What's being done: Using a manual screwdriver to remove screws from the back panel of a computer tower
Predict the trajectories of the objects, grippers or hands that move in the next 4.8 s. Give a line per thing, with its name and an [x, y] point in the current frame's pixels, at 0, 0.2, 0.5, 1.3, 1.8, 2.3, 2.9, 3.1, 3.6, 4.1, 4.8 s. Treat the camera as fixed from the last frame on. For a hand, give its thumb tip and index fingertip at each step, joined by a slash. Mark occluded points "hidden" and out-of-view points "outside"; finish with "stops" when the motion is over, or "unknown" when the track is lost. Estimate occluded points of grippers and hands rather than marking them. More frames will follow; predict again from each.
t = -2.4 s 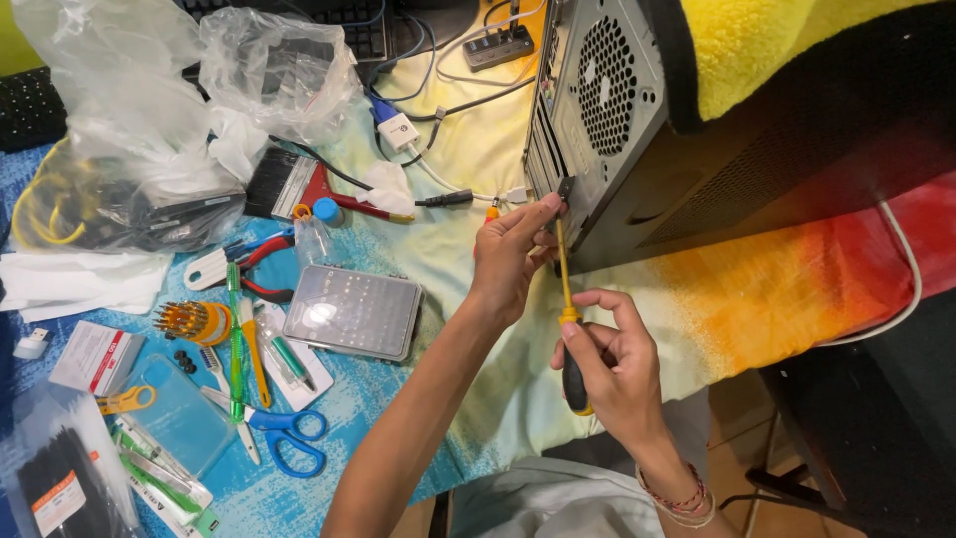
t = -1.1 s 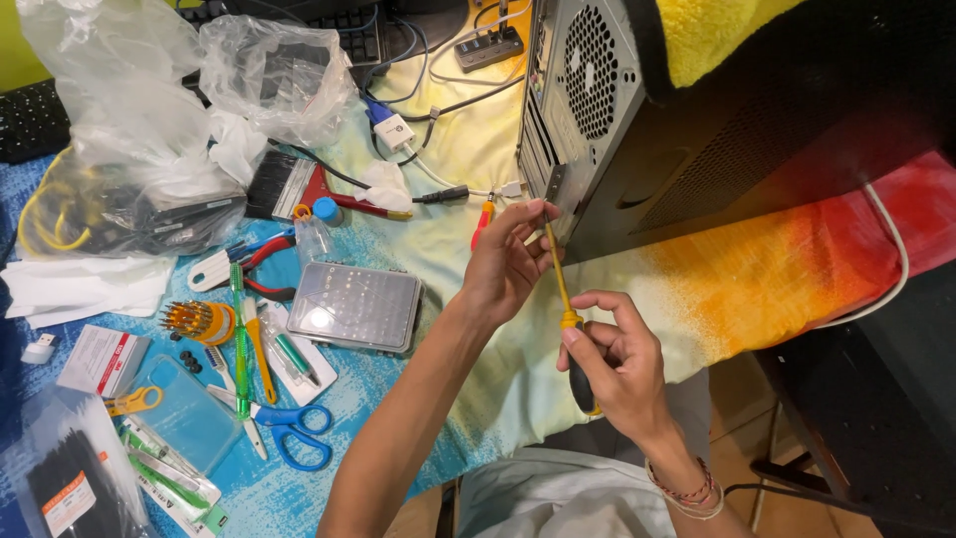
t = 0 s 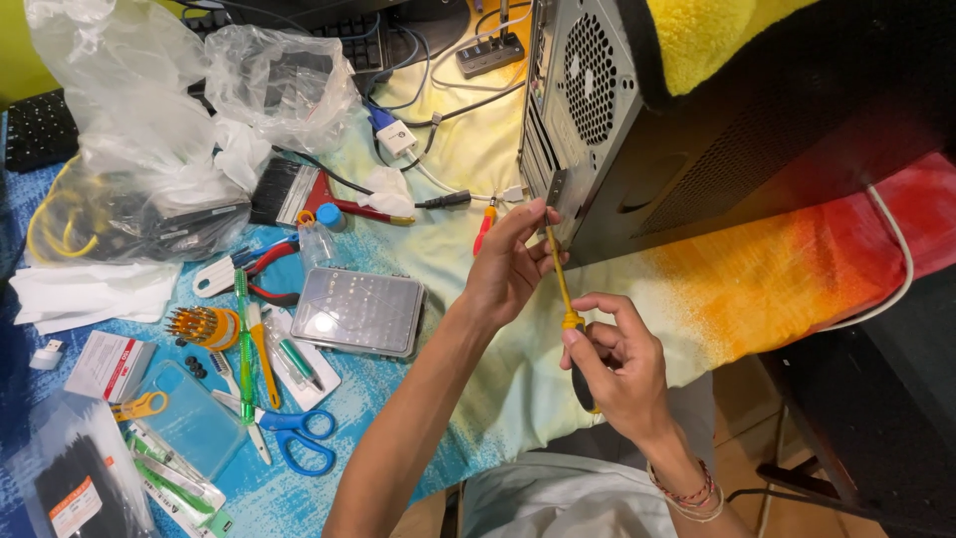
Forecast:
left hand: [539, 206]/[545, 212] [536, 207]/[543, 214] [542, 214]/[545, 221] [553, 222]/[559, 222] [547, 231]/[552, 220] [542, 229]/[547, 212] [545, 223]/[551, 218] [551, 226]/[555, 224] [555, 234]/[562, 240] [560, 238]/[559, 242] [572, 254]/[566, 262]
right hand: [573, 334]/[574, 309] [570, 335]/[572, 311] [566, 338]/[572, 317] [589, 344]/[587, 318] [573, 332]/[574, 310] [568, 321]/[570, 302] [578, 311]/[572, 293] [581, 312]/[572, 293] [581, 309]/[569, 309] [571, 335]/[572, 317] [565, 340]/[564, 328]

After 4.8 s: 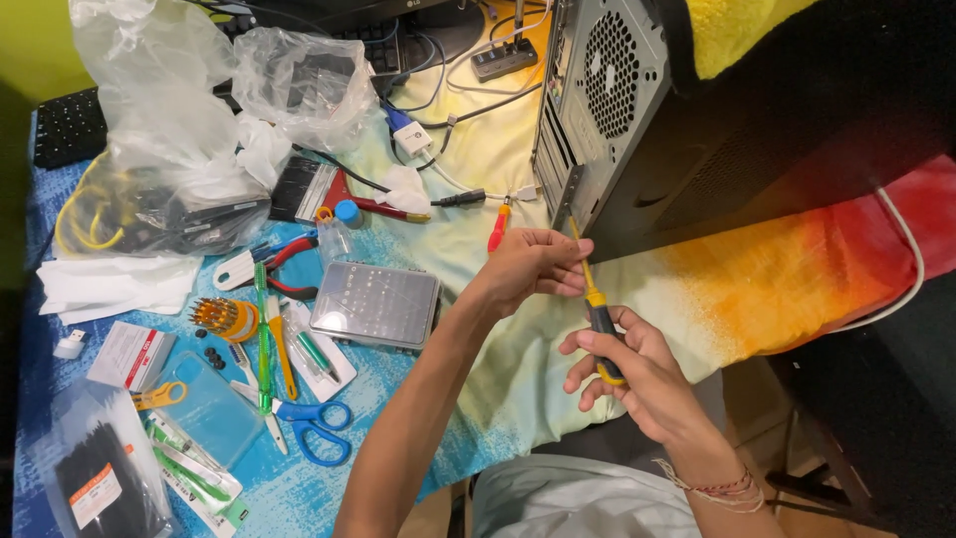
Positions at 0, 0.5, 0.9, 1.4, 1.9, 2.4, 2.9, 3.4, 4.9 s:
yellow and black screwdriver: [595, 299] [591, 295] [597, 297] [600, 296] [596, 296] [590, 297] [590, 297] [592, 299] [521, 298]
left hand: [589, 249]/[583, 258] [595, 261]/[588, 270] [601, 254]/[581, 277] [606, 263]/[588, 279] [601, 261]/[591, 277] [599, 258]/[588, 275] [560, 222]/[565, 191] [556, 225]/[563, 197] [477, 250]/[473, 211]
right hand: [583, 333]/[580, 323] [607, 301]/[568, 326] [598, 319]/[577, 336] [591, 330]/[587, 326] [602, 315]/[569, 332] [589, 323]/[580, 326] [599, 315]/[567, 324] [597, 314]/[569, 324] [533, 328]/[515, 320]

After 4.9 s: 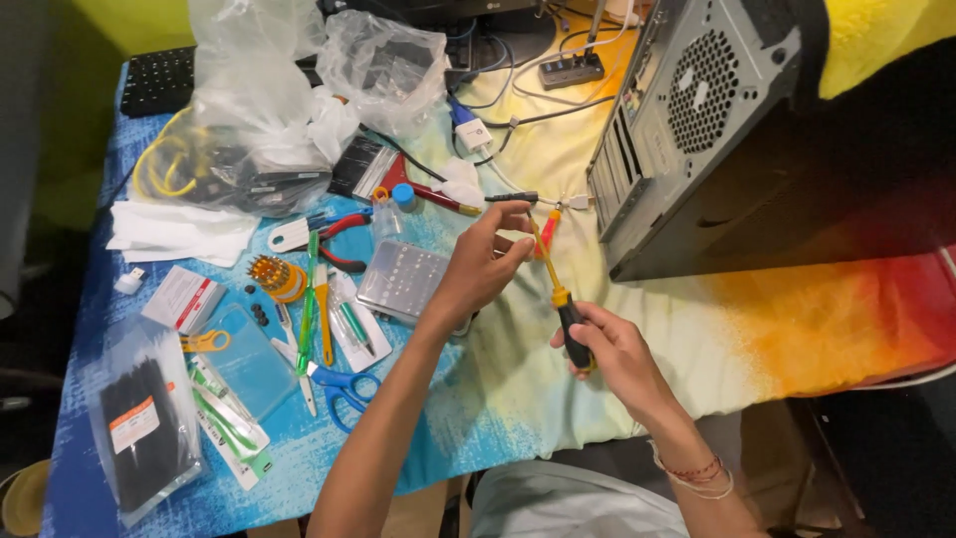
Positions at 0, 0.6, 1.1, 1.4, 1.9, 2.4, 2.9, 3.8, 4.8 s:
yellow and black screwdriver: [562, 297] [523, 256] [522, 258] [522, 258] [522, 258] [522, 258] [532, 261] [633, 312] [638, 311]
left hand: [530, 243]/[530, 205] [503, 248]/[496, 217] [601, 236]/[608, 204] [610, 225]/[613, 222] [611, 225]/[616, 220] [606, 233]/[607, 232] [568, 249]/[569, 238] [633, 237]/[621, 224] [631, 235]/[618, 220]
right hand: [575, 326]/[556, 316] [530, 285]/[540, 259] [641, 283]/[630, 281] [660, 288]/[648, 283] [649, 285]/[638, 279] [636, 290]/[627, 283] [548, 302]/[561, 280] [644, 350]/[611, 342] [655, 350]/[614, 342]

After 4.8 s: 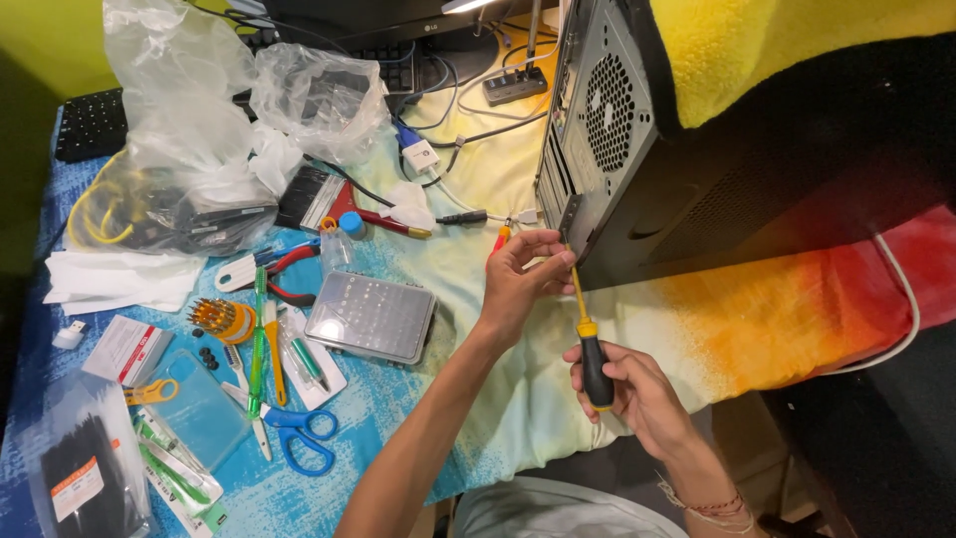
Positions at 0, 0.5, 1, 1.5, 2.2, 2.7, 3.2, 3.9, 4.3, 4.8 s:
yellow and black screwdriver: [587, 329] [590, 321] [592, 325] [595, 323] [587, 324] [596, 323] [597, 326] [606, 344] stops
left hand: [570, 256]/[559, 240] [573, 263]/[566, 264] [597, 324]/[583, 327] [601, 332]/[604, 327] [582, 336]/[607, 302] [589, 337]/[605, 309] [560, 241]/[567, 248] [568, 234]/[561, 246] [562, 237]/[568, 243] [564, 234]/[569, 243]
right hand: [604, 368]/[566, 362] [601, 360]/[581, 354] [599, 351]/[600, 353] [580, 363]/[603, 349] [616, 351]/[610, 357] [625, 348]/[615, 356] [595, 352]/[581, 365] [598, 376]/[604, 382] [608, 369]/[606, 374] [607, 369]/[603, 372]

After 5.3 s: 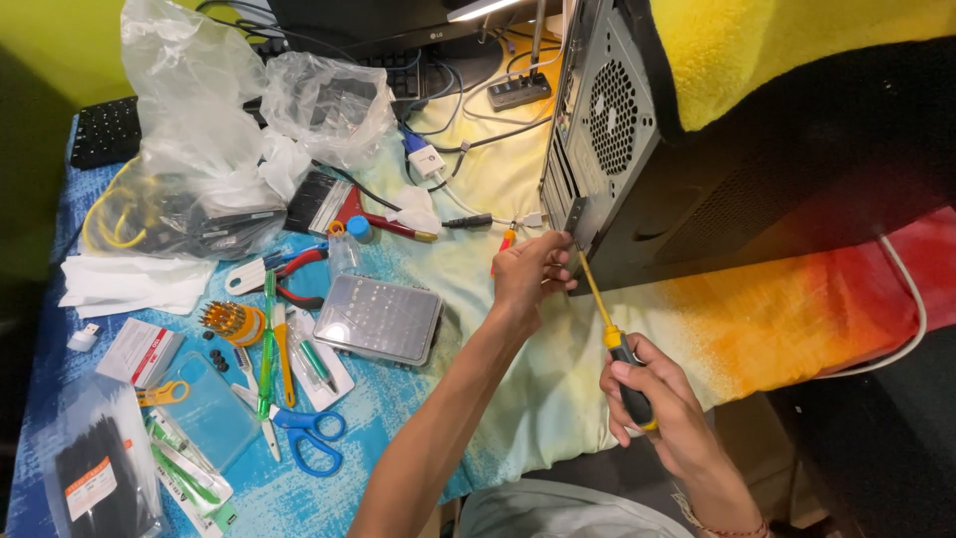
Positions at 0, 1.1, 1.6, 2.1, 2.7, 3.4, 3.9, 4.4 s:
yellow and black screwdriver: [612, 336] [615, 332] [616, 337] [623, 339] [629, 341] [631, 345] [630, 337] [600, 326]
left hand: [567, 239]/[570, 249] [561, 248]/[564, 251] [566, 230]/[583, 231] [573, 228]/[587, 234] [572, 228]/[585, 237] [579, 231]/[586, 241] [572, 224]/[584, 235] [574, 217]/[581, 234]
right hand: [613, 367]/[610, 371] [615, 363]/[613, 367] [613, 370]/[618, 374] [620, 373]/[619, 375] [624, 375]/[626, 378] [625, 379]/[636, 385] [622, 374]/[632, 371] [589, 358]/[585, 374]

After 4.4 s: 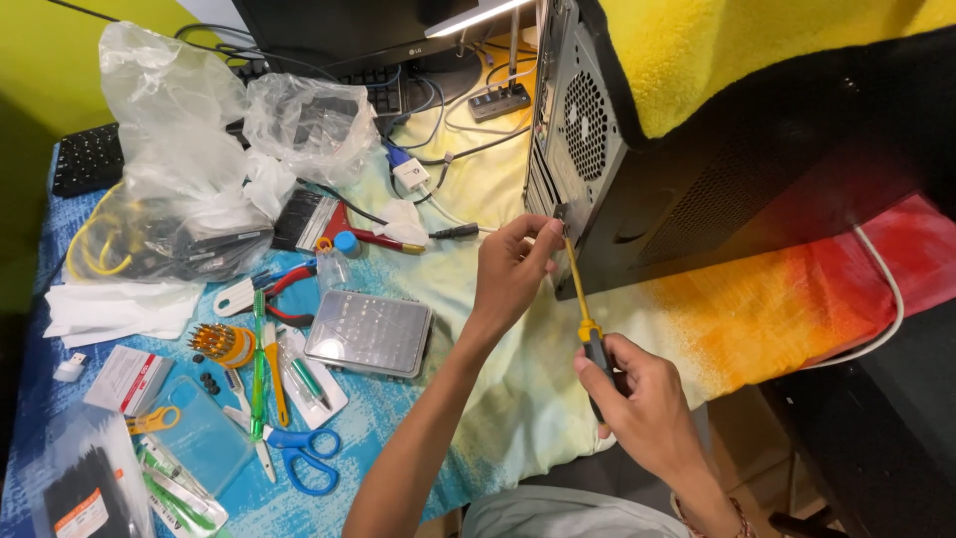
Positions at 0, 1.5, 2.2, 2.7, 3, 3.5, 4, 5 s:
yellow and black screwdriver: [589, 330] [581, 321] [586, 315] [589, 317] [585, 315] [596, 314] stops
left hand: [557, 224]/[564, 241] [558, 230]/[565, 228] [569, 246]/[571, 261] [583, 252]/[574, 273] [582, 282]/[592, 284] [602, 268]/[582, 288] [602, 270]/[578, 289] [598, 277]/[582, 298]
right hand: [579, 362]/[576, 378] [567, 350]/[562, 366] [592, 333]/[560, 354] [564, 375]/[566, 345] [591, 351]/[555, 351] [603, 361]/[592, 356] [592, 372]/[603, 356] [620, 357]/[574, 344]

